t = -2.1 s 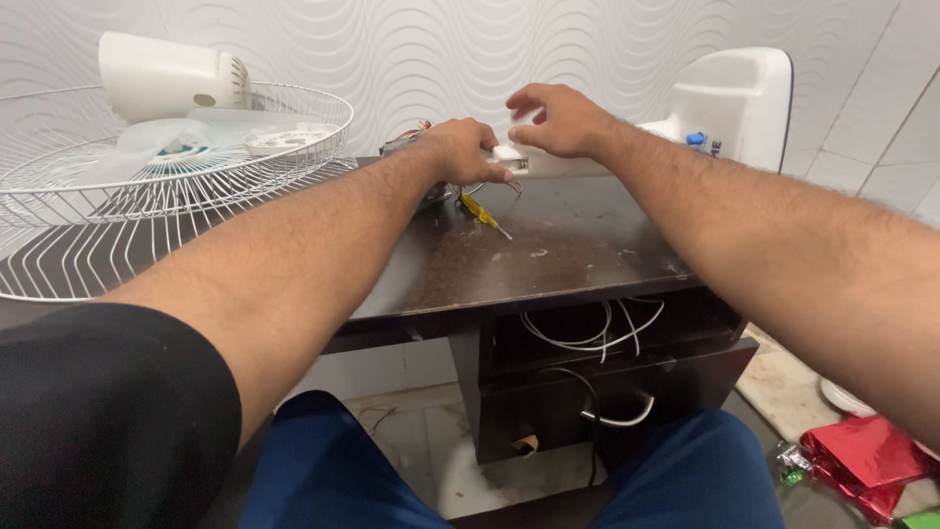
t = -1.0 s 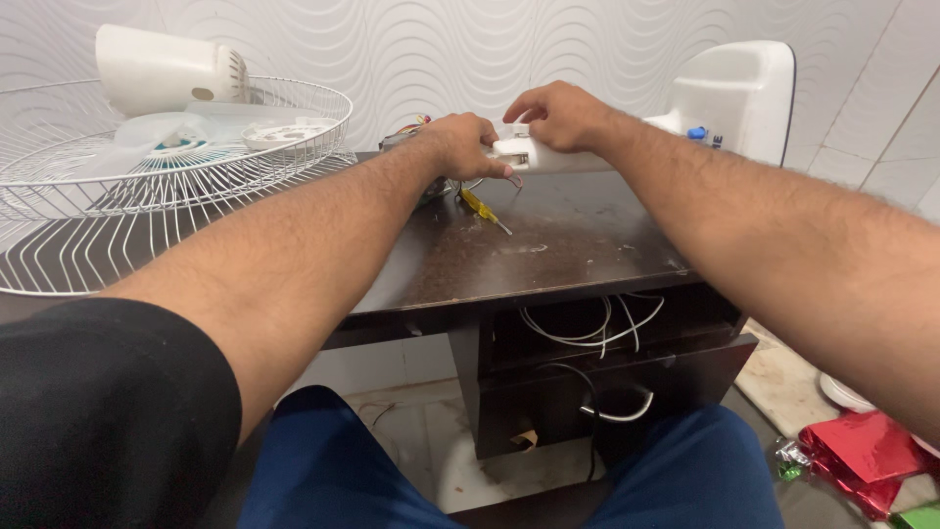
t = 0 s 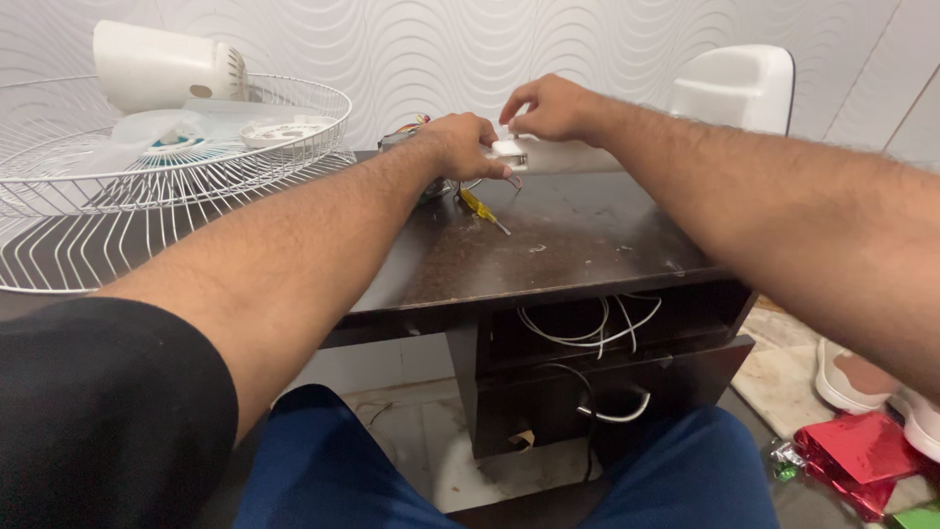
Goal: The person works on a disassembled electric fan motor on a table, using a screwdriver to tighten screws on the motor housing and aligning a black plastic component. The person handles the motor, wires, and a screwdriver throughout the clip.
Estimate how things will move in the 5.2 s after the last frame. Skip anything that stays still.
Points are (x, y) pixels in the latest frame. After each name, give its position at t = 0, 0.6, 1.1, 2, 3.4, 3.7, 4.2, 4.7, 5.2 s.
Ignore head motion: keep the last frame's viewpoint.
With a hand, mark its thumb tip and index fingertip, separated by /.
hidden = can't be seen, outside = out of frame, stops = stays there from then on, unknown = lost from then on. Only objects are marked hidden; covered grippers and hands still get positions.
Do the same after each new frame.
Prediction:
white fan stand with base: (696, 106) (696, 106) (690, 131) (681, 139) (681, 127) (681, 127) (682, 127) (686, 128) (691, 125)
grey metal fan motor: (407, 143) (407, 143) (407, 143) (407, 143) (427, 162) (436, 166) stops
left hand: (507, 180)/(489, 148) (518, 141)/(485, 142) (518, 130)/(497, 134) (454, 128)/(453, 117) (431, 186)/(395, 152) (446, 187)/(412, 147) (467, 199)/(414, 143) (472, 177)/(424, 171) (474, 196)/(420, 159)
right hand: (520, 132)/(507, 126) (540, 136)/(548, 123) (537, 189)/(546, 146) (540, 194)/(549, 149) (495, 187)/(509, 186) (529, 164)/(535, 162) (532, 188)/(531, 112) (538, 182)/(540, 114) (531, 182)/(536, 123)

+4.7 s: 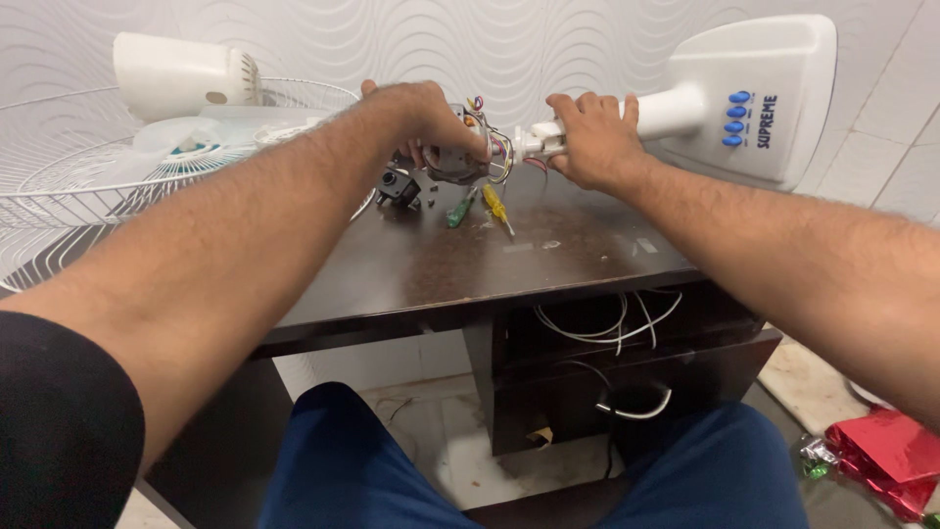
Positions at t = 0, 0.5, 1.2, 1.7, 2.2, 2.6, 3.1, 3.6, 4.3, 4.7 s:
grey metal fan motor: (458, 150) (464, 154) (467, 149) (470, 147) (470, 125) (472, 119) (472, 119) (474, 115) (476, 153) (481, 145)
left hand: (486, 164)/(438, 160) (488, 183)/(434, 148) (493, 182)/(433, 135) (475, 192)/(443, 121) (488, 123)/(437, 103) (495, 101)/(447, 108) (487, 131)/(446, 122) (503, 149)/(463, 95) (492, 203)/(453, 126) (500, 190)/(459, 116)
right hand: (553, 167)/(554, 98) (546, 168)/(550, 107) (544, 162)/(551, 99) (551, 166)/(563, 99) (553, 160)/(573, 91) (553, 162)/(575, 88) (562, 157)/(579, 89) (556, 158)/(578, 89) (575, 161)/(571, 102) (570, 138)/(570, 100)

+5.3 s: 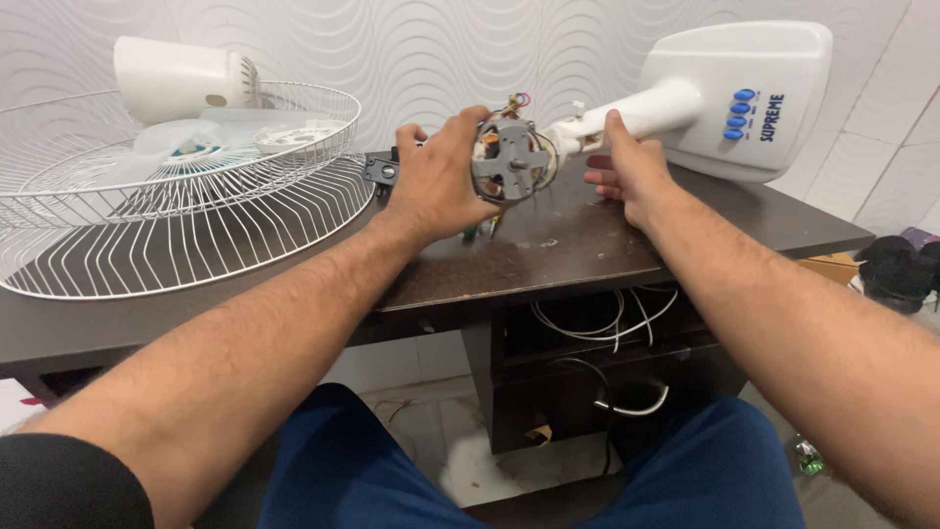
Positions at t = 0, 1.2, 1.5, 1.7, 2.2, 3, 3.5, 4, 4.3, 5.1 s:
white fan stand with base: (702, 104) (714, 99) (689, 95) (649, 90) (610, 89) stops
grey metal fan motor: (507, 160) (562, 188) (556, 189) stops
black plastic gearbox housing: (382, 170) (382, 170) (382, 170) (382, 170) (382, 170) (382, 170) (382, 170) (430, 173) (506, 93) (618, 138)
yellow screwdriver: (495, 223) (495, 223) (495, 223) (495, 223) (495, 223) (478, 186) (473, 197) stops
left hand: (515, 202)/(486, 113) (549, 239)/(551, 145) (535, 239)/(549, 151) (548, 235)/(554, 144) (462, 166)/(467, 142) (457, 198)/(449, 192) (418, 134)/(422, 129) (414, 181)/(404, 152) (461, 75)/(463, 75) (574, 174)/(578, 119)
right hand: (612, 116)/(605, 140) (642, 130)/(651, 154) (605, 131)/(597, 142) (590, 127)/(575, 138) (612, 134)/(609, 149) (581, 156)/(577, 177) (592, 148)/(582, 179) (592, 150)/(582, 180) (611, 134)/(597, 168) (641, 133)/(631, 116)

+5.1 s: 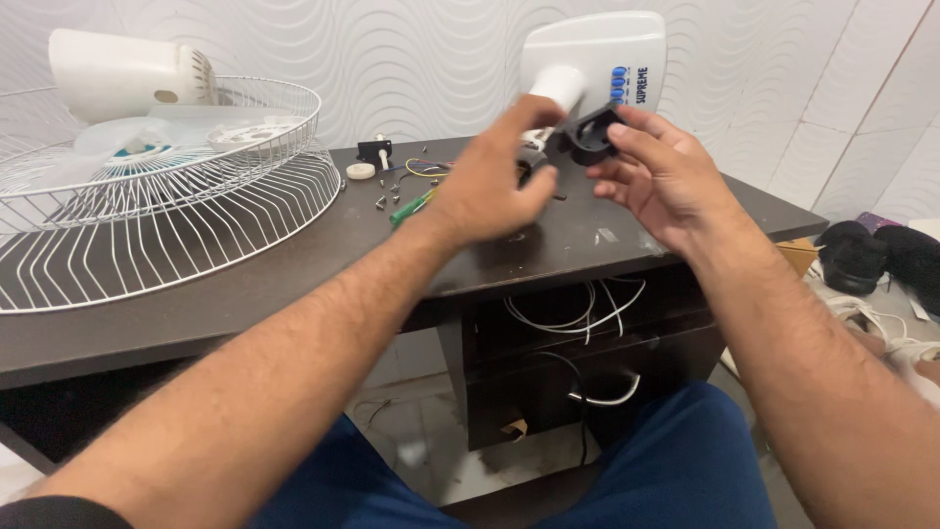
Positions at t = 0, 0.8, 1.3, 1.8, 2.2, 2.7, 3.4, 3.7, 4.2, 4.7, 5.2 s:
grey metal fan motor: (526, 173) (515, 179) (511, 184) (508, 173) (505, 177) (499, 175) (501, 168) (499, 166) (490, 165) stops
black plastic gearbox housing: (590, 137) (594, 181) (581, 190) (548, 203) (572, 193) (556, 201) (535, 180) (532, 189) stops
left hand: (549, 172)/(551, 115) (519, 231)/(489, 115) (470, 169)/(457, 141) (520, 188)/(478, 138) (514, 178)/(475, 142) (503, 171)/(470, 140) (519, 204)/(474, 129) (518, 205)/(470, 128) (512, 203)/(464, 125) (505, 208)/(486, 126) (502, 208)/(489, 130)
right hand: (615, 129)/(605, 112) (599, 128)/(590, 175) (587, 143)/(590, 188) (567, 163)/(566, 179) (598, 167)/(591, 158) (569, 173)/(561, 165) (535, 196)/(529, 178) (537, 183)/(549, 176) (531, 203)/(537, 170) (534, 190)/(550, 171) (531, 196)/(553, 179)

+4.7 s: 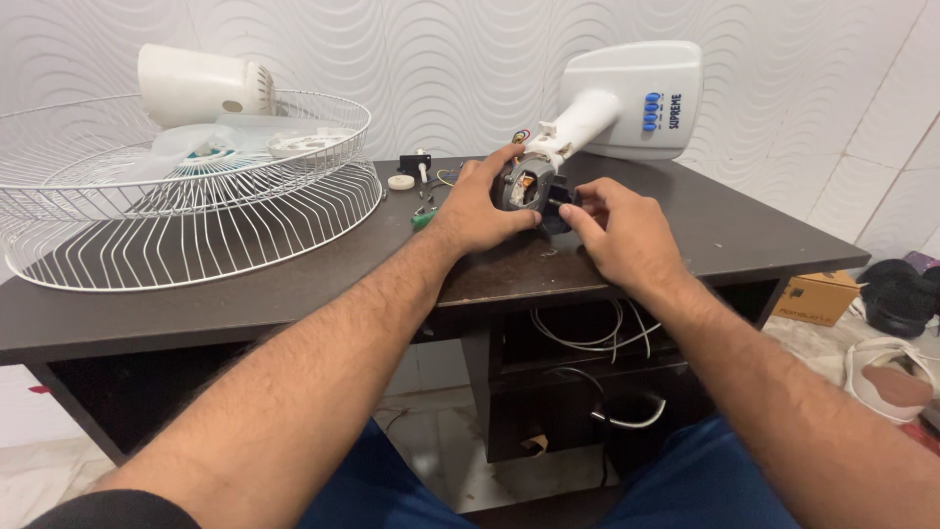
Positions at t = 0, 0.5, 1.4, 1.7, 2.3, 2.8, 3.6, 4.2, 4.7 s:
left hand: (534, 226)/(520, 146) (531, 225)/(523, 149) (548, 217)/(516, 146) (546, 218)/(518, 148) (542, 217)/(516, 144) (508, 167)/(496, 112) (427, 211)/(416, 202) (424, 197)/(433, 180) (435, 205)/(425, 206)
right hand: (565, 209)/(580, 192) (561, 215)/(583, 200) (555, 209)/(577, 197) (565, 201)/(572, 188) (588, 194)/(591, 190) (593, 193)/(598, 193) (602, 192)/(604, 194) stops

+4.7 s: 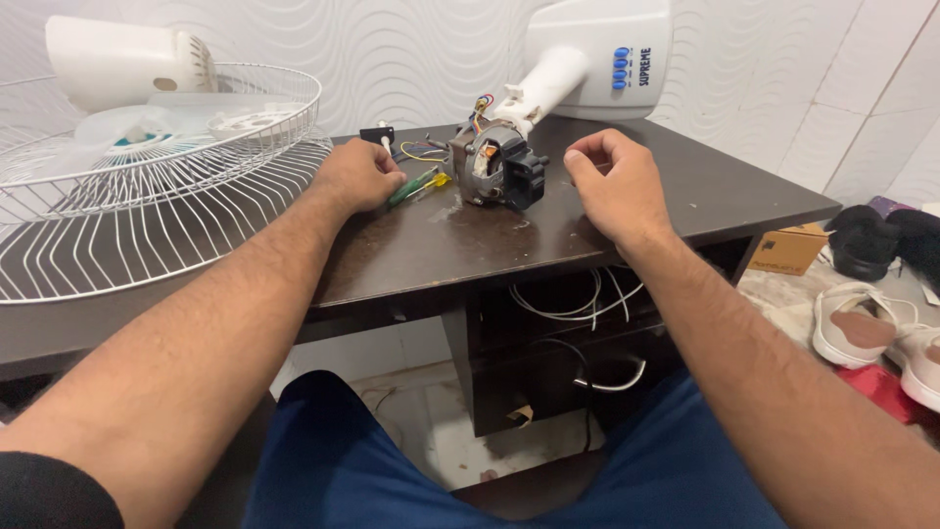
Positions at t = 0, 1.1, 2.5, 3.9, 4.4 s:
small metal screw: hidden hidden (389, 176) (490, 103) (543, 103)
left hand: (400, 180)/(390, 182) (391, 175)/(393, 173) (377, 161)/(389, 143) (486, 91)/(485, 108) (552, 88)/(537, 124)
right hand: (571, 153)/(573, 156) (574, 152)/(576, 154) (577, 148)/(576, 152) (566, 133)/(564, 133) (546, 110)/(555, 106)

